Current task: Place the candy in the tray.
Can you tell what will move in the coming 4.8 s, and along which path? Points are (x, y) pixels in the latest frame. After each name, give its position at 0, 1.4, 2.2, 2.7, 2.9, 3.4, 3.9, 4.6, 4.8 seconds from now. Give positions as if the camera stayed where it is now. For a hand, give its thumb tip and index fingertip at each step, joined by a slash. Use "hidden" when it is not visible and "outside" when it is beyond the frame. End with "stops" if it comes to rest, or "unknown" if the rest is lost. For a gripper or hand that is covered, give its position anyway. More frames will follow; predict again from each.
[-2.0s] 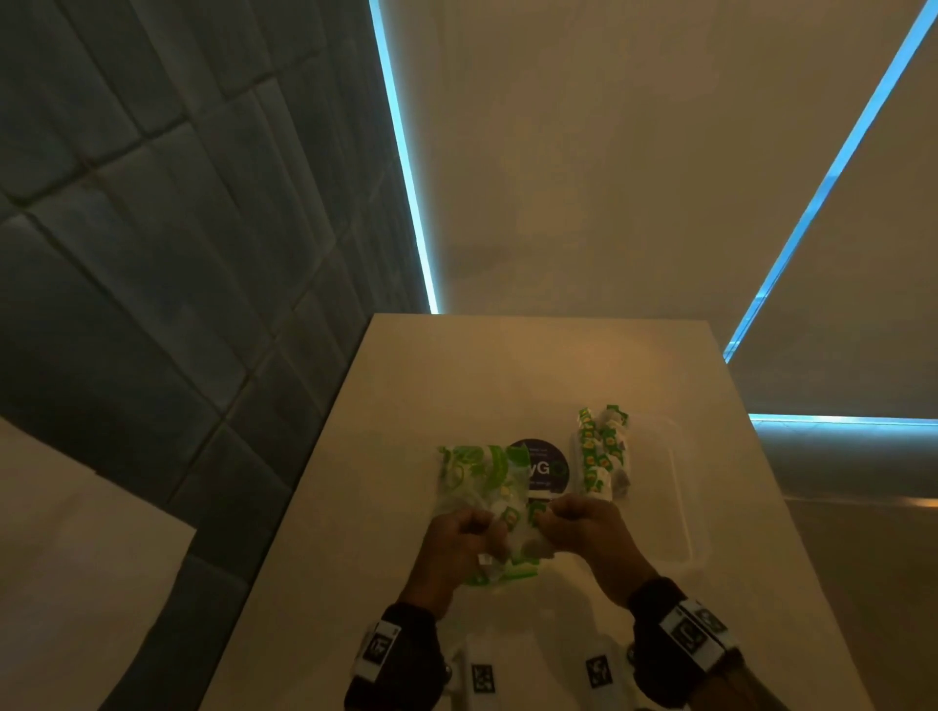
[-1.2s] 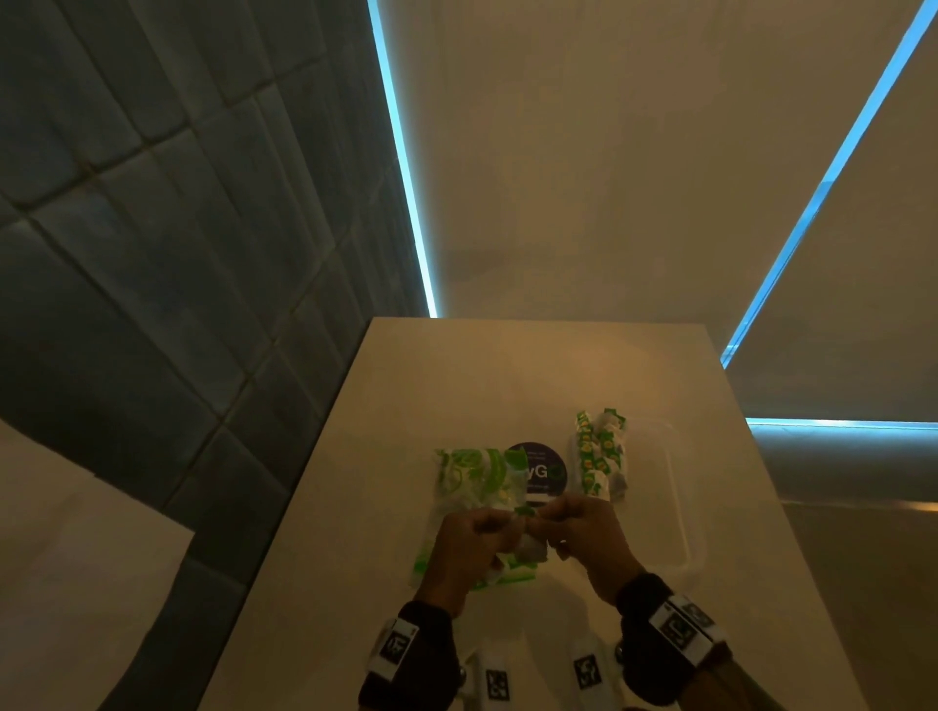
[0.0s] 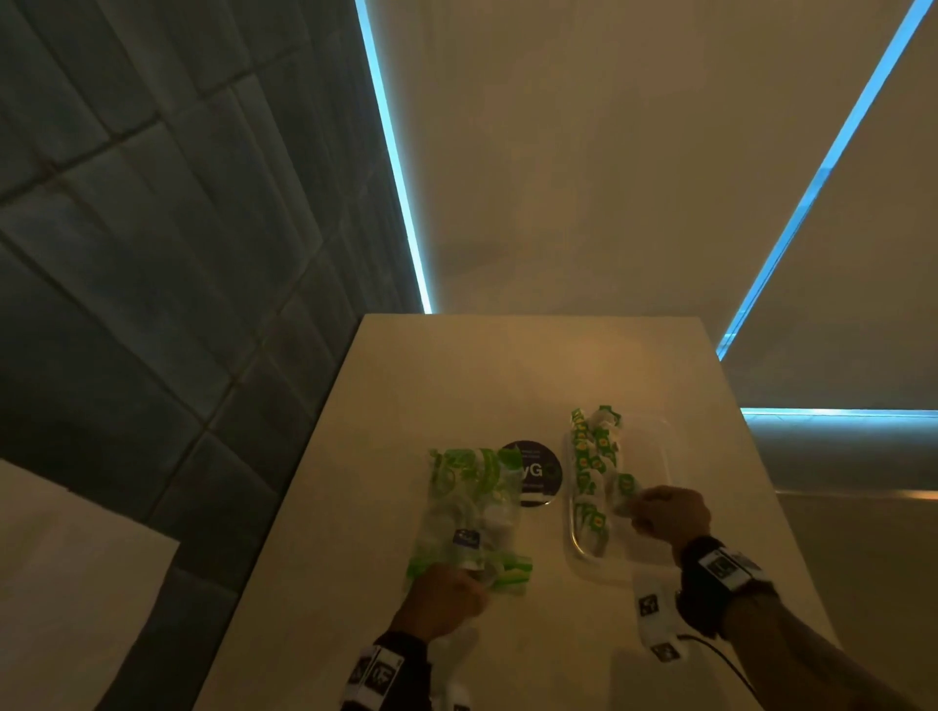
clear zip bag with green print: (472, 516) (476, 493) (477, 510) (471, 514) (474, 507) (474, 507) (474, 507) (470, 522) (473, 516)
green and white wrapped candy: hidden hidden hidden hidden (501, 551) (503, 538) (498, 539) (520, 546) (523, 548)
left hand: (490, 601)/(491, 602) (507, 539)/(505, 527) (514, 553)/(517, 542) (514, 558)/(507, 579) (495, 561)/(508, 572) (503, 541)/(509, 540) (496, 543)/(486, 540) (460, 595)/(482, 555) (487, 599)/(491, 555)
right hand: (625, 504)/(633, 504) (520, 522)/(506, 520) (519, 527)/(511, 516) (512, 549)/(504, 550) (512, 539)/(512, 547) (517, 533)/(506, 526) (501, 531)/(496, 534) (517, 536)/(516, 541) (520, 536)/(520, 544)

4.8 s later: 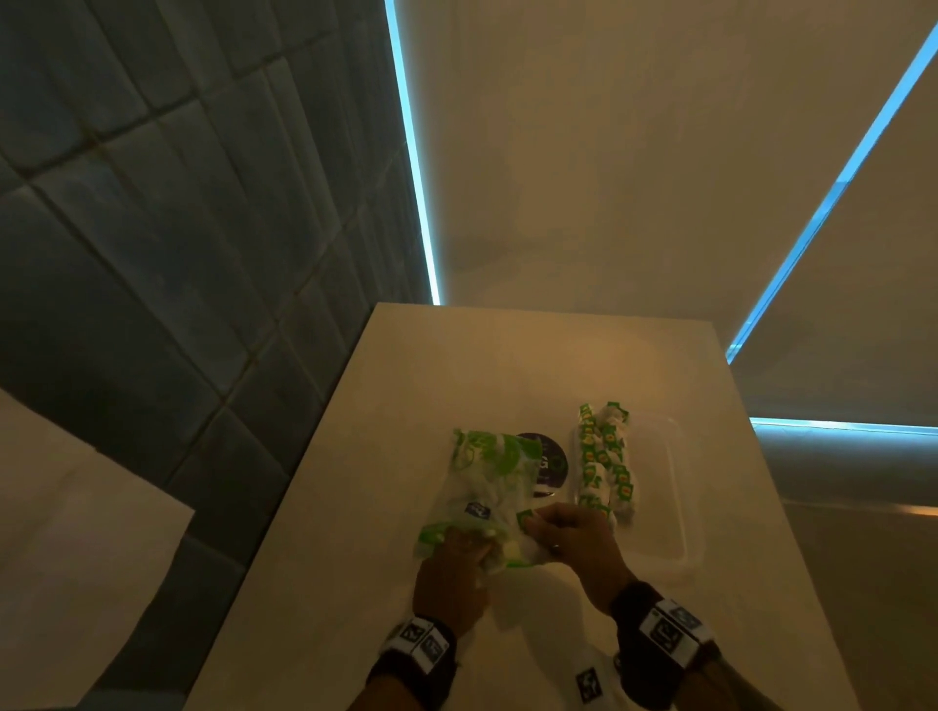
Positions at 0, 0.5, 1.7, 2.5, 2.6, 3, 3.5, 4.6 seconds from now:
green and white wrapped candy: (529, 534) (547, 532) (517, 529) (514, 525) (513, 527) (532, 518) (538, 518) (512, 498)
left hand: (490, 583)/(495, 541) (498, 539)/(497, 530) (499, 509)/(496, 496) (507, 518)/(499, 502) (507, 520)/(499, 506) (467, 567)/(455, 569) (468, 556)/(470, 565) (489, 499)/(487, 476)
right hand: (526, 522)/(526, 530) (543, 521)/(544, 528) (517, 518)/(530, 527) (518, 504)/(514, 508) (514, 508)/(514, 515) (533, 505)/(532, 509) (539, 506)/(539, 510) (512, 475)/(516, 487)

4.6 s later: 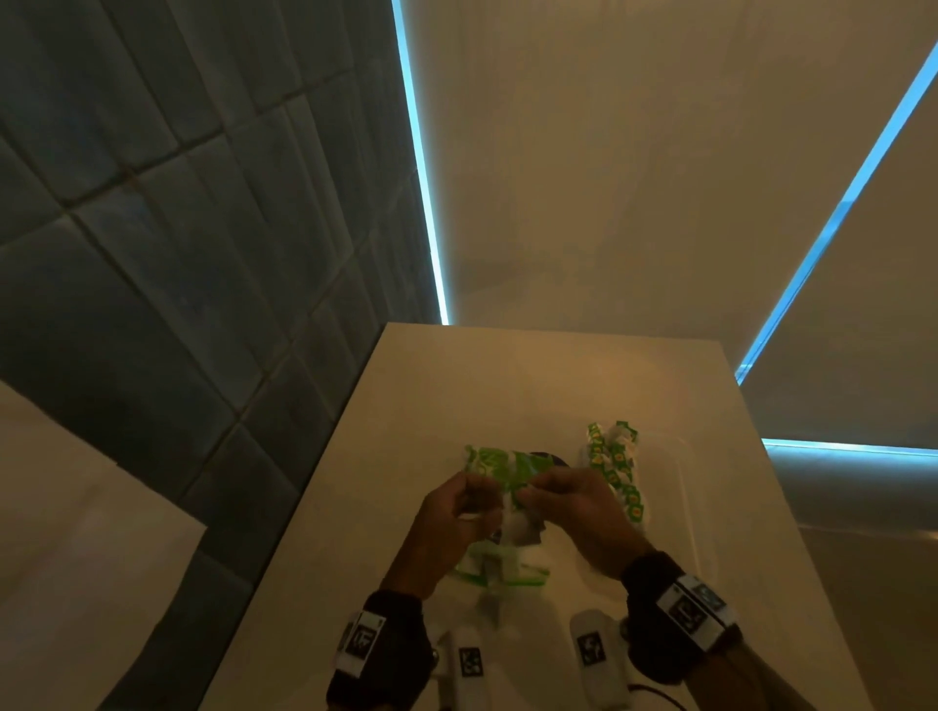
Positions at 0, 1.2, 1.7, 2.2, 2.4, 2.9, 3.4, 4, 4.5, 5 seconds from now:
green and white wrapped candy: (520, 517) (532, 532) (529, 524) (530, 532) (529, 534) (528, 535) (524, 521) (559, 519) (652, 520) (641, 543)
left hand: (498, 518)/(496, 495) (474, 511)/(491, 488) (504, 505)/(498, 493) (507, 509)/(515, 491) (505, 503)/(513, 498) (513, 511)/(521, 502) (521, 501)/(516, 491) (555, 499)/(559, 485) (472, 598)/(464, 592) (480, 605)/(464, 595)
right hand: (521, 494)/(524, 505) (529, 506)/(531, 513) (525, 501)/(528, 512) (523, 506)/(526, 517) (522, 504)/(524, 513) (529, 516)/(529, 521) (529, 504)/(531, 499) (550, 526)/(548, 521) (651, 533)/(656, 531) (644, 547)/(652, 548)

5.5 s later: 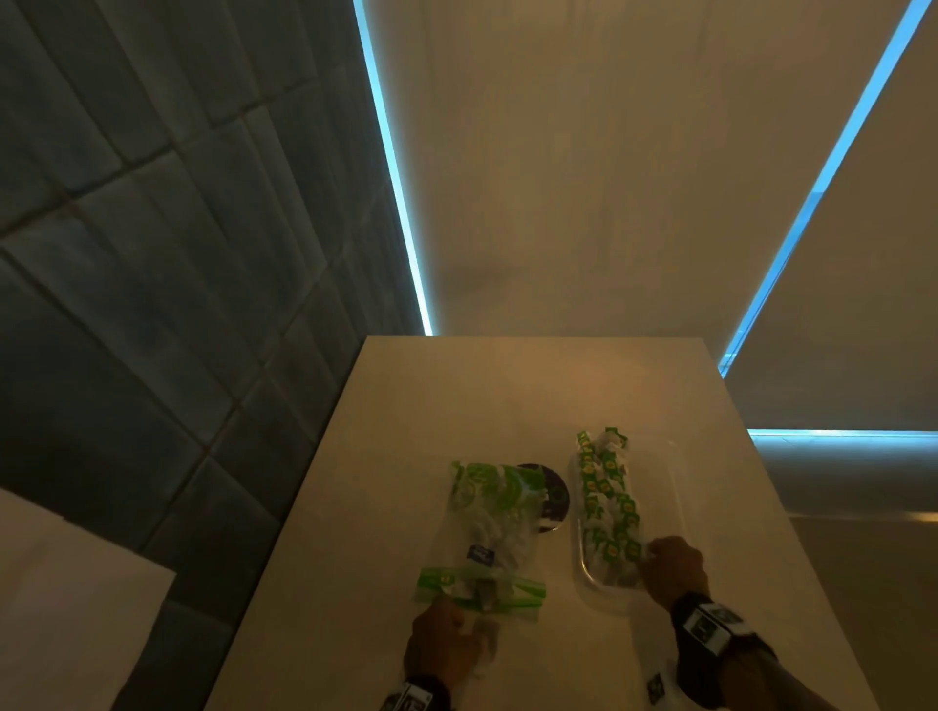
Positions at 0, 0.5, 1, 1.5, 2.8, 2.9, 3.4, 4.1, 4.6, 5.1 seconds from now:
green and white wrapped candy: (484, 638) (484, 639) (491, 582) (502, 578) (563, 560) (562, 563) (562, 581) (538, 580) (539, 581) (545, 584)
left hand: (492, 624)/(466, 624) (489, 625)/(479, 633) (483, 580)/(502, 592) (503, 567)/(502, 562) (501, 598)/(496, 611) (500, 602)/(499, 599) (506, 613)/(498, 616) (520, 562)/(526, 577) (525, 572)/(531, 564) (459, 624)/(481, 604)
right hand: (647, 554)/(655, 549) (566, 578)/(561, 586) (498, 578)/(500, 586) (505, 571)/(509, 580) (571, 544)/(569, 548) (566, 548)/(567, 552) (565, 564)/(566, 571) (542, 563)/(542, 568) (540, 563)/(547, 566) (546, 570)/(547, 573)

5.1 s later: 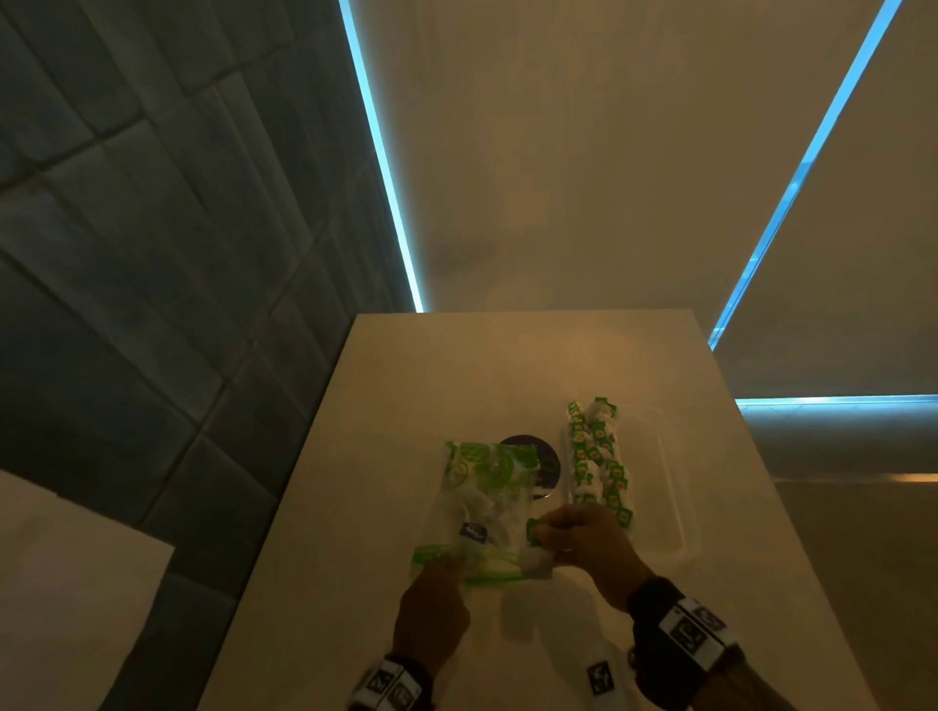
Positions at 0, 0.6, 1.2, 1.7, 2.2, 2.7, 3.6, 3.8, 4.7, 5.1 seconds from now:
clear zip bag with green print: (482, 512) (487, 499) (489, 488) stops
green and white wrapped candy: (536, 547) (541, 552) (528, 572) (534, 560) (530, 532) (531, 520) (630, 422) (637, 421) (630, 413) (630, 415)
left hand: (454, 587)/(475, 569) (478, 556)/(486, 551) (492, 562)/(512, 557) (508, 545)/(513, 528) (526, 532)/(518, 499) (528, 521)/(518, 494) (503, 551)/(507, 555) (483, 589)/(483, 585) (482, 579)/(481, 555) (477, 573)/(481, 552)
right hand: (537, 533)/(538, 536) (541, 538)/(544, 539) (531, 553)/(530, 558) (533, 540)/(533, 542) (535, 513)/(533, 509) (533, 522)/(529, 523) (632, 427)/(636, 430) (637, 420)/(644, 424) (627, 423)/(636, 436) (646, 426)/(660, 413)

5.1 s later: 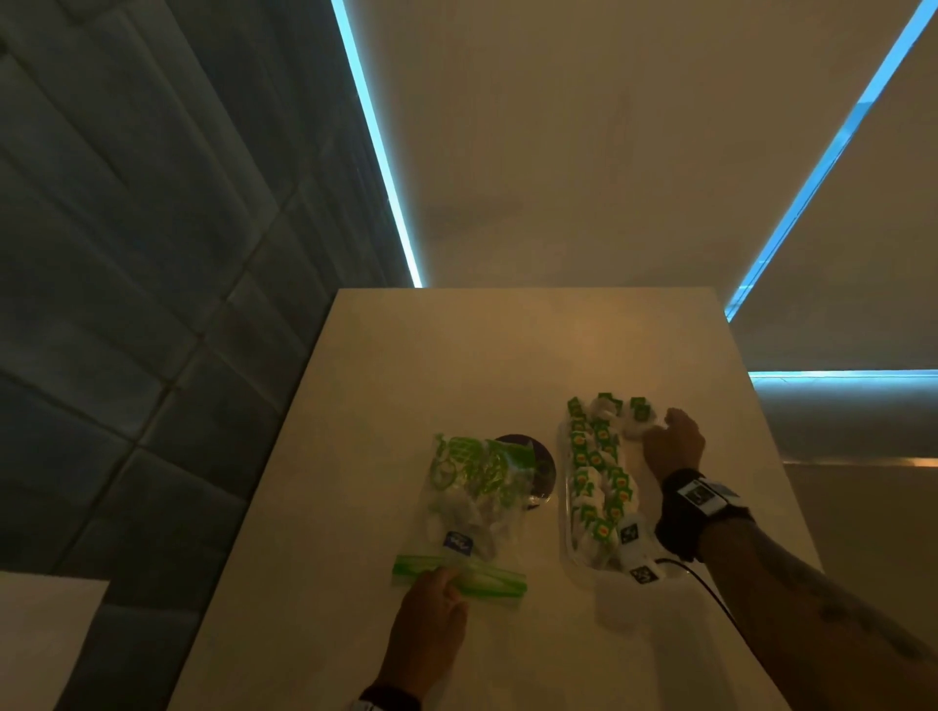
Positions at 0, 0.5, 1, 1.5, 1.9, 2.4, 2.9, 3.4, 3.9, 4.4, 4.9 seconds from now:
clear zip bag with green print: (472, 516) (475, 496) (466, 495) (456, 496) (456, 502) (452, 504) (451, 518) stops
green and white wrapped candy: hidden hidden hidden (488, 601) (488, 601) (491, 596) (493, 549) (537, 551) (522, 597) (517, 587) (526, 587)
left hand: (457, 599)/(464, 572) (481, 563)/(494, 588) (489, 542)/(478, 518) (477, 542)/(481, 542) (487, 552)/(482, 557) (461, 565)/(470, 553) (486, 559)/(481, 557) (501, 614)/(490, 616) (503, 601)/(516, 606) (496, 583)/(497, 572) (426, 583)/(429, 574)
right hand: (655, 430)/(672, 415) (510, 554)/(491, 543) (516, 542)/(501, 539) (508, 509)/(508, 506) (497, 593)/(517, 581) (500, 597)/(511, 602) (492, 543)/(488, 545) (535, 540)/(533, 552) (515, 591)/(529, 599) (516, 584)/(532, 585) (519, 583)/(532, 585)

